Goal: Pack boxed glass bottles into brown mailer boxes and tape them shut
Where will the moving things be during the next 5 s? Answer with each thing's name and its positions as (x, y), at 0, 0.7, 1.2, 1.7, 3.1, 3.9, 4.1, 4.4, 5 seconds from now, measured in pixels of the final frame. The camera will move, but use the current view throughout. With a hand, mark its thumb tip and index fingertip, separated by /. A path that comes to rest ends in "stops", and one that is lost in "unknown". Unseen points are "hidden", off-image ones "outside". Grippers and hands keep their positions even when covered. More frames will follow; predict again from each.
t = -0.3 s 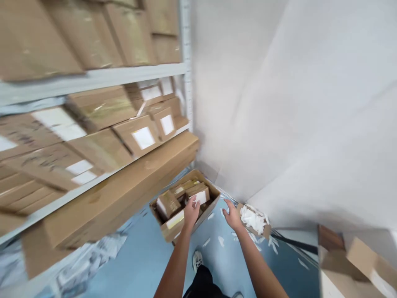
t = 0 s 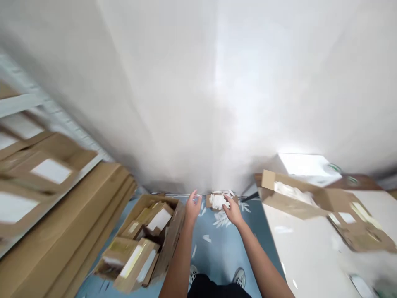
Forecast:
left hand: (200, 196)/(197, 190) (323, 220)/(323, 211) (313, 208)/(315, 207) (341, 218)/(347, 215) outside outside outside outside outside
right hand: (224, 205)/(223, 195) (351, 249)/(354, 240) (382, 273)/(392, 273) outside outside outside outside outside outside

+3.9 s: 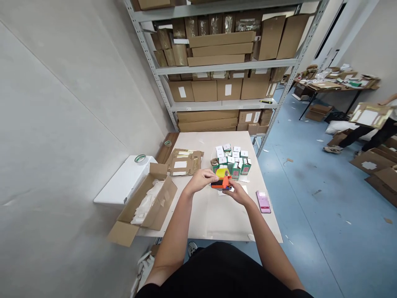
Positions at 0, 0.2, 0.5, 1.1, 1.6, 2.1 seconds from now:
orange and blue tape dispenser: (221, 180) (215, 182) (202, 181) (188, 174) (136, 182) (124, 186)
left hand: (220, 179)/(220, 180) (212, 174)/(212, 177) (195, 168)/(198, 172) (156, 172)/(142, 158) (91, 198)/(82, 189) (71, 218)/(64, 209)
right hand: (223, 191)/(222, 183) (218, 192)/(216, 182) (207, 190)/(206, 182) (187, 183)/(190, 179) (136, 189)/(139, 186) (122, 194)/(124, 190)

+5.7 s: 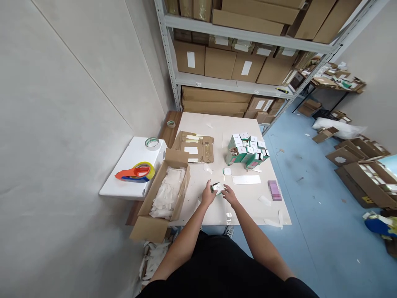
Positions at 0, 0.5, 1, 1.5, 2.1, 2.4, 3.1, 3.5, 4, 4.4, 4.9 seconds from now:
green and white bottle box: (217, 189) (218, 198) (219, 196) (219, 194) (220, 188) (219, 186) (220, 186) (220, 186) (219, 186) (221, 187) (227, 192)
glass bottle with silver lid: hidden hidden hidden hidden hidden hidden (219, 186) (220, 184) (221, 182) (232, 168) (240, 168)
left hand: (217, 192)/(212, 182) (220, 198)/(216, 194) unknown
right hand: (221, 190)/(222, 185) (222, 197)/(223, 198) unknown

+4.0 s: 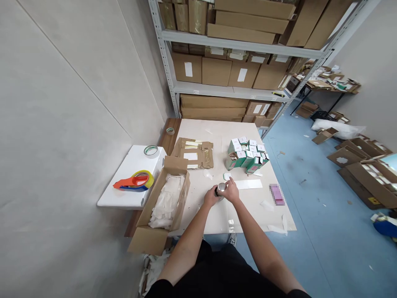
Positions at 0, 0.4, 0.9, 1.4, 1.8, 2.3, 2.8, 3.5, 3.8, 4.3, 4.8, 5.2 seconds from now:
green and white bottle box: (220, 193) (221, 193) (227, 198) (227, 198) (227, 198) (227, 198) (227, 198) (227, 198) (227, 198) (222, 197) (221, 199) (221, 194)
glass bottle with silver lid: (221, 189) (231, 174) (238, 174) (239, 174) (236, 172) (235, 168) (235, 165) (232, 168) (231, 174) (225, 190) (220, 193) hidden
left hand: (222, 199)/(219, 186) (222, 202)/(218, 181) (238, 175)/(227, 157) (246, 170)/(225, 147) (243, 166)/(217, 145) (242, 162)/(213, 140) (238, 159)/(213, 141) (237, 163)/(218, 144) (233, 171)/(227, 154) (226, 186)/(227, 173) (223, 196)/(222, 185) (221, 197)/(223, 190)
right hand: (221, 190)/(224, 185) (233, 171)/(235, 161) (238, 169)/(241, 152) (240, 184)/(236, 161) (236, 184)/(237, 157) (233, 182)/(238, 156) (234, 179)/(241, 154) (231, 182)/(238, 156) (228, 186)/(232, 162) (226, 193)/(226, 186) (225, 192)/(223, 195) (226, 191)/(223, 196)

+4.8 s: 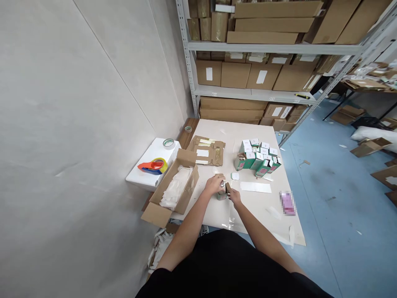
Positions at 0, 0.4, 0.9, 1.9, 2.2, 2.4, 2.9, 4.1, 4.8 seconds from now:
orange and blue tape dispenser: (153, 166) (153, 166) (153, 166) (153, 166) (153, 166) (153, 166) (153, 166) (155, 168) (200, 162)
green and white bottle box: (222, 193) (223, 189) (221, 189) (221, 189) (221, 189) (221, 190) (213, 174) stops
left hand: (224, 191)/(225, 180) (223, 192)/(226, 186) (220, 190)/(222, 184) (218, 191)/(221, 186) (218, 192)/(221, 188) (218, 192)/(221, 188) (213, 177)/(214, 171) (140, 186)/(138, 178) (171, 170)/(170, 164)
right hand: (228, 189)/(226, 191) (228, 187)/(226, 192) (225, 189)/(224, 189) (223, 193)/(225, 188) (224, 193)/(223, 190) (223, 195)/(223, 190) (214, 181)/(215, 172) (155, 175)/(155, 172) (199, 170)/(199, 166)

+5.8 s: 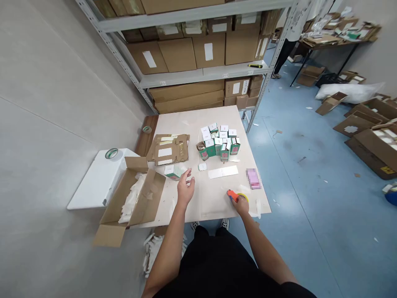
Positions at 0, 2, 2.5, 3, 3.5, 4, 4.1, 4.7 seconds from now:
brown mailer box with white label and old tape: (171, 150) (169, 152) (168, 145) (167, 133) (182, 150) (191, 184) (192, 192) (195, 189)
left hand: (193, 178)/(192, 169) (161, 159)/(160, 158) (157, 147)/(158, 147) (142, 136)/(145, 131) (158, 154)/(156, 148) (171, 185)/(166, 178) (175, 191)/(170, 183) (178, 193)/(176, 186)
right hand: (233, 200)/(235, 200) (183, 165)/(183, 159) unknown

